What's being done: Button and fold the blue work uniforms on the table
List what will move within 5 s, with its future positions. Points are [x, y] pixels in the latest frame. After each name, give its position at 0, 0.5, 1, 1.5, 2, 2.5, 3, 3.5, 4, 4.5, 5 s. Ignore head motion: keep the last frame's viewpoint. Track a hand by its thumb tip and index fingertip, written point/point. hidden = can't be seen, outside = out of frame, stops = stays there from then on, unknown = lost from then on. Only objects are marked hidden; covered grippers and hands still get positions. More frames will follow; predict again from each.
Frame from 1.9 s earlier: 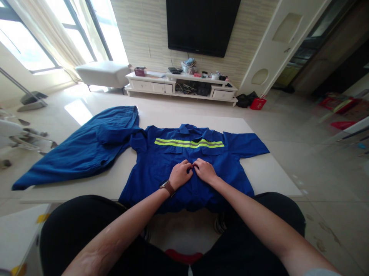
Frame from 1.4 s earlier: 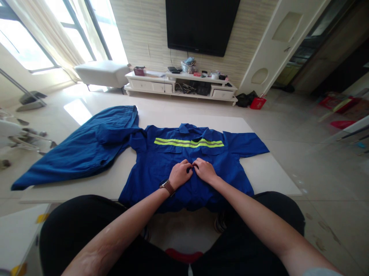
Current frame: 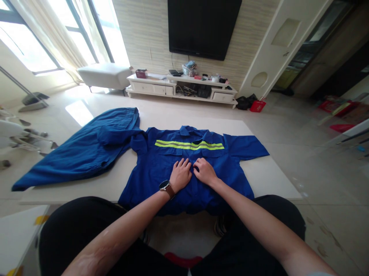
left hand: [190, 171]/[193, 165] [190, 168]/[191, 169] [193, 156]/[195, 153] [194, 156]/[193, 155] [193, 155]/[194, 156] [192, 156]/[193, 150] [193, 154]/[190, 149] [193, 155]/[189, 150] [190, 154]/[193, 156] [186, 132]/[185, 129] [181, 131]/[183, 129]
right hand: [195, 168]/[193, 168] [199, 158]/[191, 155] [206, 155]/[202, 155] [200, 155]/[196, 154] [199, 156]/[196, 154] [196, 155]/[195, 149] [195, 154]/[194, 150] [195, 153]/[197, 154] [206, 146]/[206, 146] [205, 136]/[207, 136] [210, 133]/[208, 131]

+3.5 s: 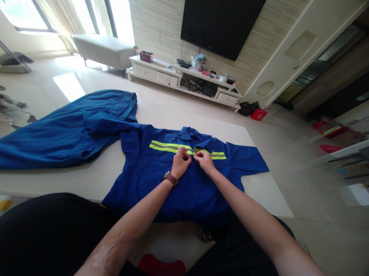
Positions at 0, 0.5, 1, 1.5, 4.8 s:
dark blue work shirt with reflective stripe: [187, 176] [185, 176] [188, 174] [189, 172] [187, 166]
left hand: [191, 158]/[188, 152] [188, 156]/[191, 158] [187, 131]/[186, 127] [181, 129]/[184, 127] [137, 139]/[138, 136]
right hand: [194, 156]/[195, 157] [206, 150]/[206, 149] [206, 138]/[208, 139] [211, 135]/[210, 133] [273, 165]/[270, 167]

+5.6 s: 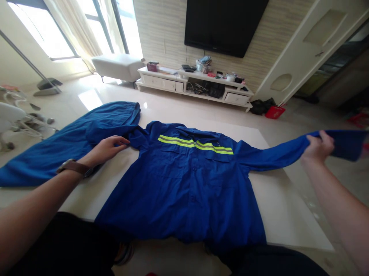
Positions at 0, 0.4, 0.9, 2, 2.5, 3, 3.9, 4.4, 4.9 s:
dark blue work shirt with reflective stripe: [190, 175] [182, 176] [185, 175] [185, 175] [183, 174] [186, 176] stops
left hand: [130, 146]/[130, 144] [141, 162]/[146, 150] [150, 179]/[159, 175] unknown
right hand: [299, 129]/[312, 121] [203, 190]/[191, 182] [225, 186]/[220, 173] [224, 182]/[221, 173] [222, 179]/[221, 173] [224, 176]/[223, 171] [244, 178]/[241, 171] [243, 198]/[235, 182] [233, 213]/[226, 183]

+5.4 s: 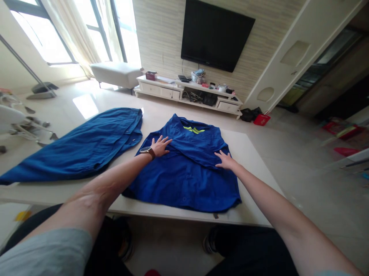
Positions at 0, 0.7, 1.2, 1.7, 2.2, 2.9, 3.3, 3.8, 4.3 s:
dark blue work shirt with reflective stripe: [187, 163] [185, 157] [181, 211] [187, 165] [187, 172] [202, 160] [237, 159] [241, 155] [244, 155]
left hand: [172, 153]/[173, 142] [130, 173]/[141, 173] [64, 259]/[79, 246] [140, 119]/[137, 114] [170, 175]/[173, 163] [163, 170]/[174, 160] [154, 161]/[168, 149] [138, 163]/[145, 148] [104, 169]/[109, 148]
right hand: [216, 166]/[214, 154] [235, 195]/[228, 196] [288, 272]/[274, 260] [249, 142]/[249, 139] [211, 183]/[209, 171] [207, 179]/[210, 168] [225, 170]/[232, 164] [230, 166]/[237, 161] [234, 164]/[238, 159]

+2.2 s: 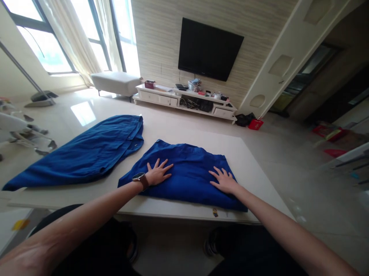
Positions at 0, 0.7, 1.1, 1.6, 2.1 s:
dark blue work shirt with reflective stripe: [187, 173] [201, 162] [233, 160] [237, 157] [240, 157]
left hand: [172, 176]/[174, 166] [165, 172]/[175, 162] [157, 162]/[170, 152] [142, 165]/[147, 152] [109, 172]/[114, 153]
right hand: [210, 183]/[208, 172] [207, 179]/[209, 169] [223, 171]/[229, 165] [228, 168]/[234, 163] [231, 165]/[234, 160]

